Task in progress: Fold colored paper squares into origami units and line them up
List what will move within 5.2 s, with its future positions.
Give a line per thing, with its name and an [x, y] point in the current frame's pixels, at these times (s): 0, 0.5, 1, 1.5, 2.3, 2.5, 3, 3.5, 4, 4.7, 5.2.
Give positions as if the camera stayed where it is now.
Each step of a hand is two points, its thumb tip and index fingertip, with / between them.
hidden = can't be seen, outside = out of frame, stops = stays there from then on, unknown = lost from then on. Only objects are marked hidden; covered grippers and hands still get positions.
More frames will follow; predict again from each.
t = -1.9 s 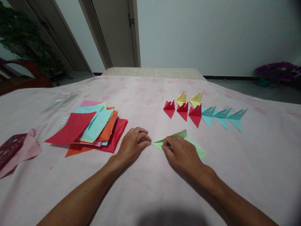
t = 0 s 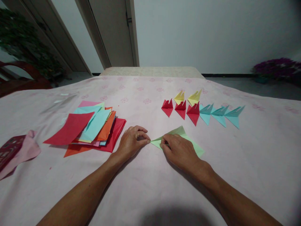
light green paper square: [177, 139] [177, 139] [176, 139] [176, 139] [176, 144] [177, 146] [173, 145] [176, 146] [175, 146] [173, 156] [166, 142]
left hand: [148, 141]/[149, 141] [149, 141]/[149, 141] [148, 140]/[149, 141] [147, 140]/[150, 139] [152, 141]/[153, 142] [153, 142]/[153, 143] [156, 143]/[157, 141] [175, 163]/[172, 142] [159, 143]/[158, 130] [164, 176]/[179, 162] [147, 147]/[153, 146]
right hand: [165, 144]/[165, 147] [165, 144]/[165, 147] [165, 144]/[165, 147] [165, 144]/[165, 146] [168, 144]/[166, 139] [168, 148]/[161, 142] [178, 153]/[174, 149] [178, 154]/[173, 147] [179, 153]/[173, 148] [183, 167]/[174, 164] [174, 165]/[167, 146]

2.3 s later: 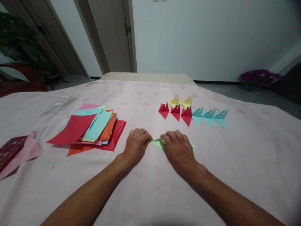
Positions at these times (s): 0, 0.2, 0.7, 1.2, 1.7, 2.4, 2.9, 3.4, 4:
light green paper square: [172, 142] [173, 144] [169, 143] [172, 144] [171, 144] [169, 151] [163, 140] [159, 138] [160, 139]
left hand: [151, 140]/[151, 141] [152, 140]/[151, 142] [154, 141]/[155, 140] [171, 159]/[168, 140] [157, 142]/[156, 130] [161, 169]/[174, 155] [146, 145]/[151, 143] [144, 144]/[150, 139] [142, 141]/[146, 141]
right hand: [165, 142]/[163, 138] [165, 145]/[159, 140] [173, 150]/[170, 147] [174, 151]/[169, 146] [174, 151]/[169, 146] [178, 161]/[170, 160] [170, 160]/[164, 143] [169, 146]/[167, 147] [174, 150]/[163, 147]

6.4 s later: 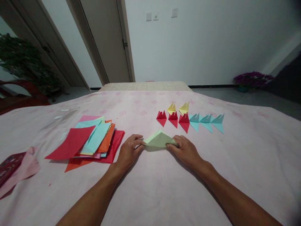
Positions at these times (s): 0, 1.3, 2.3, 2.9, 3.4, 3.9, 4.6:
light green paper square: [160, 141] [160, 146] [160, 144] [160, 144] [160, 145] [161, 145] [171, 150]
left hand: [144, 146]/[146, 146] [140, 151]/[143, 149] [139, 152]/[141, 149] [140, 149]/[140, 151] [154, 164]/[159, 157] [161, 175]/[161, 158] [162, 176]/[164, 156]
right hand: [169, 144]/[172, 149] [161, 163]/[159, 162] [164, 151]/[161, 149] [166, 149]/[165, 143] [169, 150]/[166, 145] [172, 143]/[171, 132] [172, 138]/[172, 132]

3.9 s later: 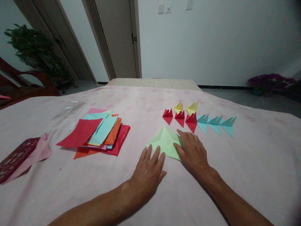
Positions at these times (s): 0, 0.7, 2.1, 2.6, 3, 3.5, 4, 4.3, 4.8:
light green paper square: [166, 143] [176, 149] [172, 153] [172, 154] [171, 153] [171, 154] [171, 154] [176, 153] [177, 153]
left hand: [165, 172]/[166, 155] [166, 173]/[169, 154] [165, 171]/[169, 154] [162, 165]/[165, 150] [156, 158]/[157, 146] [155, 157]/[156, 145] [154, 156]/[156, 146] [154, 155]/[157, 141] [156, 154]/[158, 144]
right hand: [178, 142]/[178, 131] [178, 137]/[178, 131] [175, 148]/[166, 143] [175, 149]/[167, 147] [177, 153]/[166, 150] [182, 154]/[166, 149] [179, 152]/[168, 147] [180, 145]/[172, 143] [181, 142]/[173, 142]

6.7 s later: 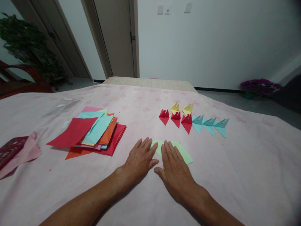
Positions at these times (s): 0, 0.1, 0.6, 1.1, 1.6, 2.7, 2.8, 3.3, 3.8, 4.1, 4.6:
light green paper square: [172, 151] [172, 151] [171, 151] [172, 151] [172, 154] [160, 152] [160, 151] [159, 147] stops
left hand: [157, 161]/[158, 145] [156, 160]/[156, 144] [148, 152]/[145, 139] [151, 154]/[153, 140] [150, 154]/[158, 149] [146, 152]/[147, 155] [145, 149]/[147, 153] [132, 152]/[142, 150] [139, 153]/[141, 152] stops
right hand: [156, 167]/[161, 146] [156, 168]/[161, 147] [156, 167]/[161, 147] [157, 167]/[162, 147] [183, 147]/[174, 138] [179, 165]/[165, 159] [176, 164]/[165, 161] [169, 161]/[163, 161] [167, 153]/[174, 163] [170, 152]/[178, 163] [170, 154]/[177, 162]

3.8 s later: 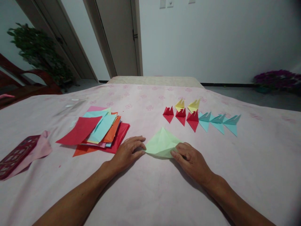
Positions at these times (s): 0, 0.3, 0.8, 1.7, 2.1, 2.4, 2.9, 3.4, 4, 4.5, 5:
light green paper square: [164, 144] [164, 145] [165, 145] [165, 142] [164, 142] [164, 142] [164, 142] [165, 142] [173, 135] stops
left hand: [143, 151]/[145, 150] [143, 151]/[145, 150] [144, 149]/[145, 150] [142, 153]/[144, 152] [144, 153]/[145, 153] [147, 151]/[145, 154] [147, 152]/[145, 152] [148, 151]/[146, 149] [154, 132]/[153, 128] [164, 153]/[168, 142] [161, 152]/[166, 143]
right hand: [172, 151]/[179, 162] [174, 151]/[184, 162] [174, 153]/[182, 161] [174, 151]/[181, 159] [174, 150]/[182, 156] [173, 150]/[183, 156] [173, 149]/[183, 155] [174, 148]/[177, 133] [181, 140]/[184, 137] [183, 137]/[179, 127] [178, 156]/[176, 140]

